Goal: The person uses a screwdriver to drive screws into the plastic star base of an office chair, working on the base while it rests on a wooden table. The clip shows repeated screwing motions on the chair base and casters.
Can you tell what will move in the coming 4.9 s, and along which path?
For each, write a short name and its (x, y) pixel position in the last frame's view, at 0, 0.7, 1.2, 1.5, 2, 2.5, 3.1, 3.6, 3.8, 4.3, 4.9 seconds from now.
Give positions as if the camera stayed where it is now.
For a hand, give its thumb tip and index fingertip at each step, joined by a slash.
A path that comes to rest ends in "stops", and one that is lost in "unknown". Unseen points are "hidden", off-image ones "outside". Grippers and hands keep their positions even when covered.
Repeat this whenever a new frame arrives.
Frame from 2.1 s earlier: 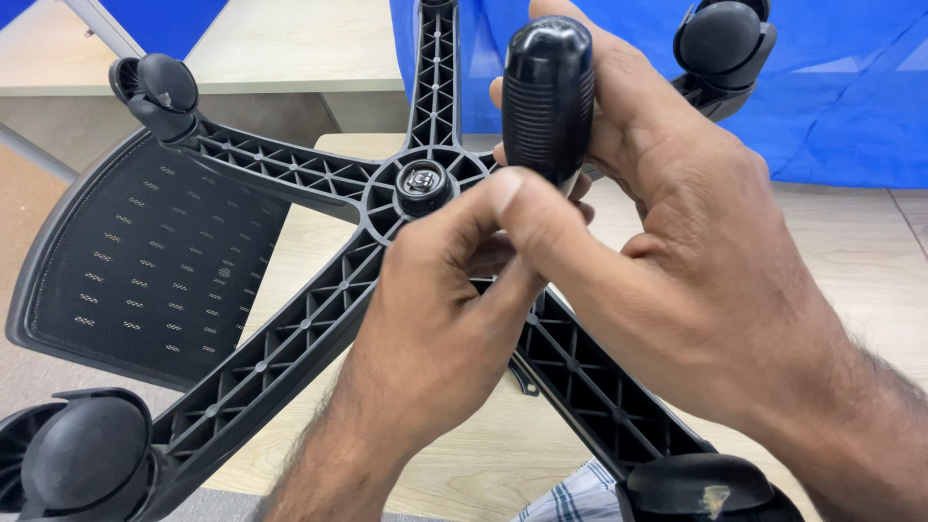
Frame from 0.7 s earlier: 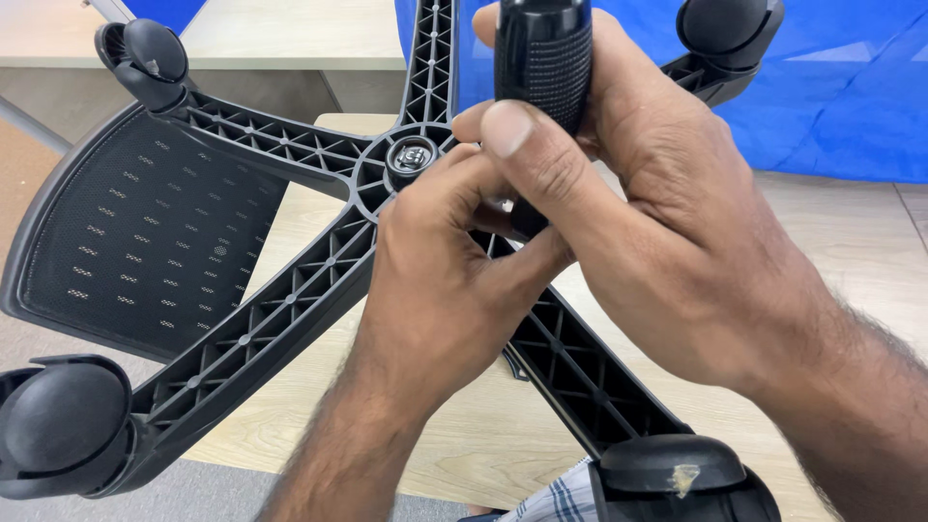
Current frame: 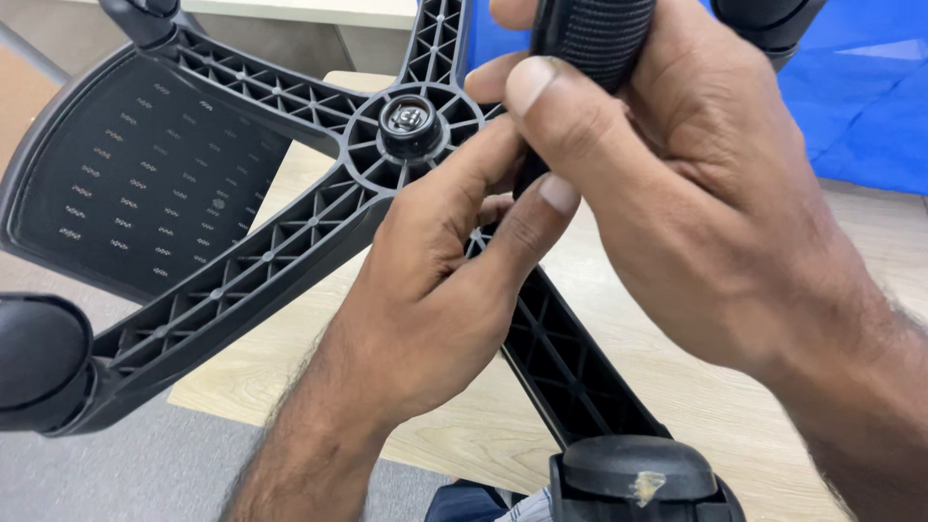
black-handled screwdriver: (577, 73) (548, 175) (542, 180) (550, 135) (574, 155) (563, 181) (553, 182) (567, 187) (561, 179) (559, 164) (544, 183)
left hand: (573, 191)/(599, 143) (599, 206)/(580, 143) (564, 220)/(581, 169) (573, 229)/(564, 187) (605, 224)/(577, 168) (602, 231)/(595, 165) (583, 226)/(565, 164) (605, 241)/(580, 179) (581, 242)/(595, 167) (587, 213)/(600, 174) (578, 216)/(584, 203)
right hand: (546, 90)/(516, 52) (520, 128)/(525, 121) (508, 120)/(512, 130) (477, 135)/(478, 105) (485, 117)/(508, 96) (498, 108)/(537, 131) (523, 98)/(521, 103) (538, 115)/(543, 112) (542, 114)/(523, 81) (550, 120)/(528, 118) (572, 109)/(541, 120)

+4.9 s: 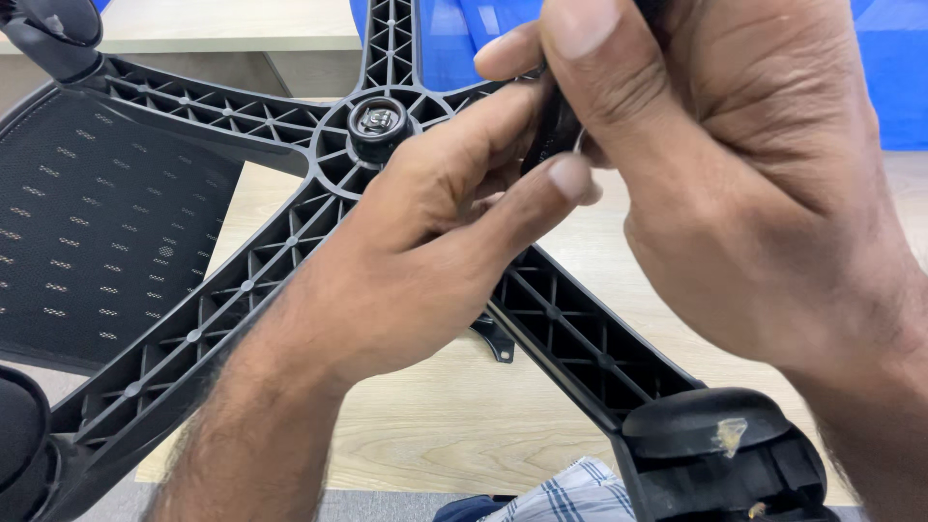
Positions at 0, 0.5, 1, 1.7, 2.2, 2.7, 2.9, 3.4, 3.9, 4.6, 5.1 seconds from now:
black-handled screwdriver: (554, 123) (544, 116) (556, 87) (499, 143) (509, 147) (524, 79) (520, 141) (526, 144) (516, 161) (522, 157) (522, 145)
left hand: (592, 156)/(591, 148) (573, 171)/(554, 172) (574, 139)/(556, 106) (556, 161)/(558, 126) (571, 185)/(498, 190) (568, 184)/(529, 171) (579, 174)/(542, 181) (584, 207)/(527, 193) (556, 198)/(521, 182) (593, 187)/(553, 154) (588, 180)/(536, 181)
right hand: (586, 23)/(548, 47) (589, 65)/(553, 52) (565, 53)/(537, 92) (473, 57)/(500, 109) (490, 76)/(475, 27) (479, 96)/(505, 32) (510, 78)/outside (513, 68)/outside (496, 116)/(493, 73) (499, 88)/outside (504, 94)/outside

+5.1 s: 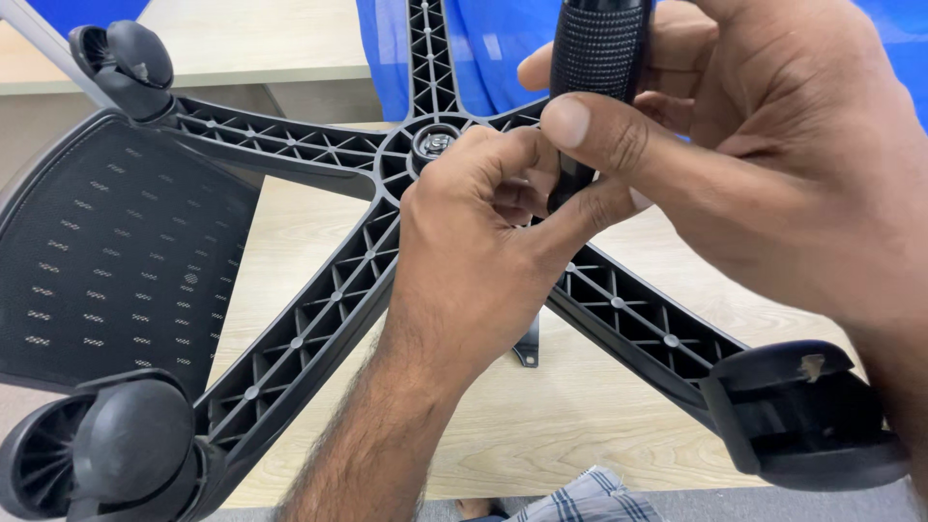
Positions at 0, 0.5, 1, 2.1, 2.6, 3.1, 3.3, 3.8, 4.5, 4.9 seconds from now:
black-handled screwdriver: (577, 162) (567, 132) (597, 113) (583, 123) (600, 116) (590, 100) (590, 125) (610, 116) (591, 110) (599, 107)
left hand: (633, 191)/(578, 192) (611, 194)/(576, 162) (615, 210)/(580, 171) (601, 193)/(577, 171) (603, 190)/(581, 140) (599, 197)/(592, 150) (619, 199)/(585, 146) (642, 199)/(595, 135) (632, 193)/(609, 134) (614, 200)/(593, 154)
right hand: (574, 122)/(568, 6) (537, 150)/outside (553, 146)/outside (562, 149)/outside (562, 151)/outside (573, 129)/outside (543, 157)/outside (552, 138)/outside (565, 130)/outside (554, 139)/outside

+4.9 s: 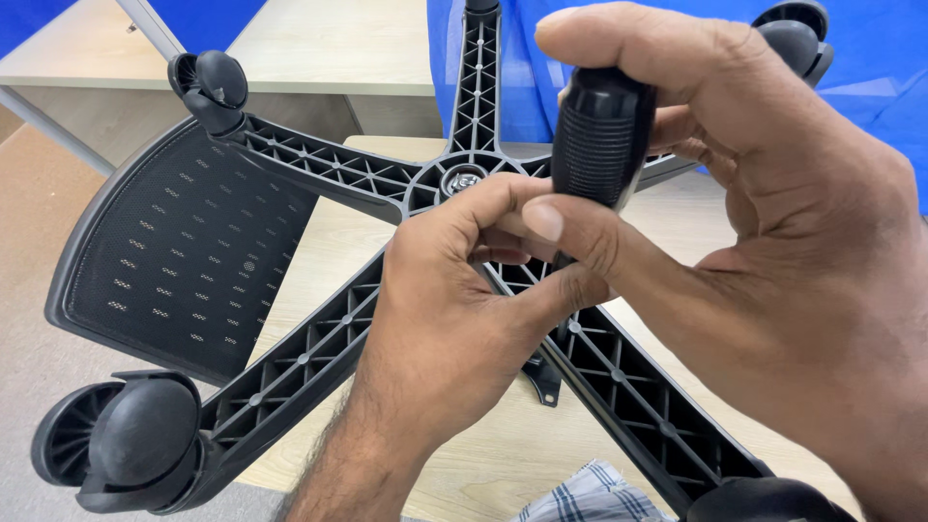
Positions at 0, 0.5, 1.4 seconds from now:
black-handled screwdriver: (592, 186) (605, 188) (594, 167)
left hand: (608, 272)/(595, 221) (616, 288)/(595, 250) (587, 276)/(598, 254)
right hand: (536, 218)/(560, 48) (546, 213)/(581, 36) (556, 200)/(574, 17)

